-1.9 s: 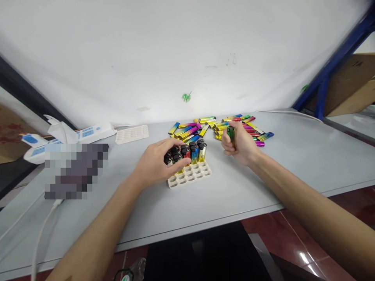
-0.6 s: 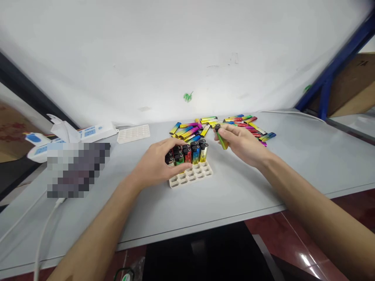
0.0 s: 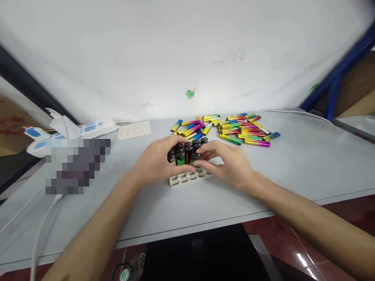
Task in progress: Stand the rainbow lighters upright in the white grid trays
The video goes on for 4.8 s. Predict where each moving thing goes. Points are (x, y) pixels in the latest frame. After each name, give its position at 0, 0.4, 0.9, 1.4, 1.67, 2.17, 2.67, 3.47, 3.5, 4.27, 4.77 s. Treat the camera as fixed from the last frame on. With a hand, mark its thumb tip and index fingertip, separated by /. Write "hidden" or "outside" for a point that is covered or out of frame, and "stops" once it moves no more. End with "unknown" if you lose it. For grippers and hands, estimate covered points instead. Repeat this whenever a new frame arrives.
green and gold lighter: (231, 140) (231, 140) (229, 139) (222, 135) (230, 130) (230, 135) (229, 136) (228, 138) (228, 138) (207, 151) (199, 157)
left hand: (195, 169)/(188, 145) (194, 166)/(188, 145) (191, 161)/(187, 144) stops
right hand: (195, 165)/(196, 156) (194, 161)/(191, 157) (230, 142)/(233, 142) (219, 132)/(224, 134) (225, 126)/(224, 131) (225, 122)/(225, 130) (227, 125)/(232, 145) unknown

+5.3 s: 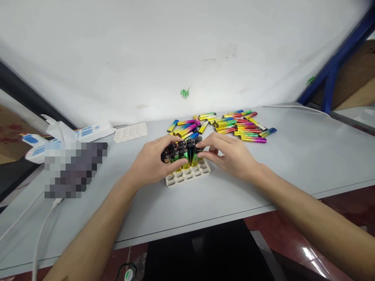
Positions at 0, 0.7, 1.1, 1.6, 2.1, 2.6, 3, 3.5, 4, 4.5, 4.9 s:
magenta and gold lighter: (255, 140) (226, 138) (217, 137) (215, 139) (225, 136) (222, 136) (224, 141) (226, 135) (227, 134) (220, 137) (207, 151)
right hand: (199, 155)/(197, 151) (235, 131)/(241, 138) (223, 140)/(219, 136) (220, 143)/(220, 141) (219, 128)/(221, 131) (215, 126)/(216, 133) (217, 128)/(225, 144) (221, 121)/(227, 139) (223, 122)/(226, 138) (214, 131)/(218, 136) (204, 152)/(211, 143)

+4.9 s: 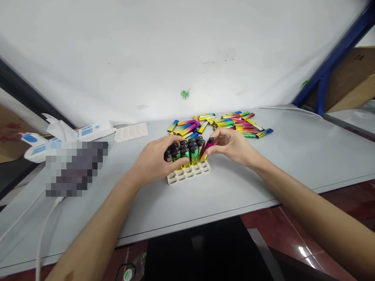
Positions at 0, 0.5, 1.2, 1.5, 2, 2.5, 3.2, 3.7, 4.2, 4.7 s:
green and gold lighter: (248, 135) (248, 135) (227, 136) (222, 136) (213, 138) (226, 137) (222, 138) (227, 134) (226, 136) (219, 141)
right hand: (205, 151)/(211, 142) (200, 158)/(212, 149) (226, 137)/(226, 138) (224, 140)/(223, 133) (214, 139)/(214, 138) (220, 123)/(214, 128) (214, 126)/(219, 134) (223, 123)/(231, 139) (222, 124)/(229, 141) (209, 133)/(221, 148)

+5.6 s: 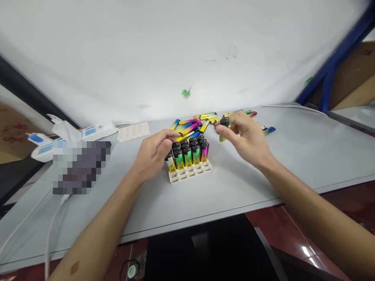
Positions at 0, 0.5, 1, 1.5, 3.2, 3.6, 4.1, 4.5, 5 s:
green and gold lighter: (223, 129) (174, 161) (171, 164) stops
green and gold lighter: hidden hidden hidden hidden hidden (209, 133) (214, 124) (223, 127) (223, 127)
left hand: (170, 138)/(180, 138) (156, 129)/(176, 136) (160, 133)/(177, 140) (162, 136)/(178, 142) (170, 142)/(169, 146) (165, 149)/(170, 148) stops
right hand: (218, 128)/(225, 135) (169, 171)/(172, 160) (168, 173)/(173, 165) (203, 120)/(203, 122) unknown

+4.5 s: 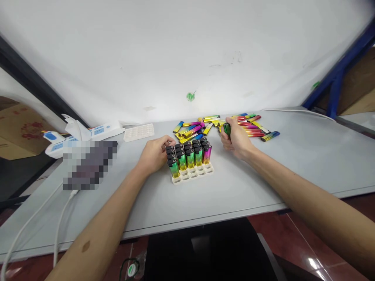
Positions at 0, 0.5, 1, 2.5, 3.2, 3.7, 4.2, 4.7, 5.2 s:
green and gold lighter: (226, 130) (226, 130) (224, 133) (183, 165) stops
red and gold lighter: hidden hidden hidden (228, 134) (224, 136) (220, 129) (223, 130) (227, 131) (228, 131)
right hand: (226, 115)/(230, 135) (223, 116)/(229, 136) (223, 117)/(223, 137) (185, 169)/(187, 163) (222, 135)/(225, 138) (219, 133)/(216, 136) unknown

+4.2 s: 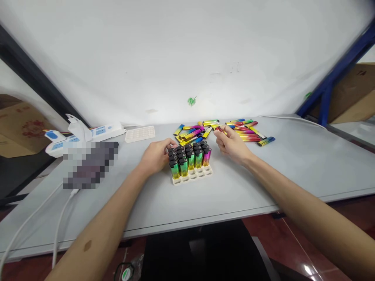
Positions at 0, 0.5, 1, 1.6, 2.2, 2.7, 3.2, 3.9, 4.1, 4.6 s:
red and gold lighter: (222, 134) (226, 135) (227, 135) (227, 138) (213, 150) (193, 165) stops

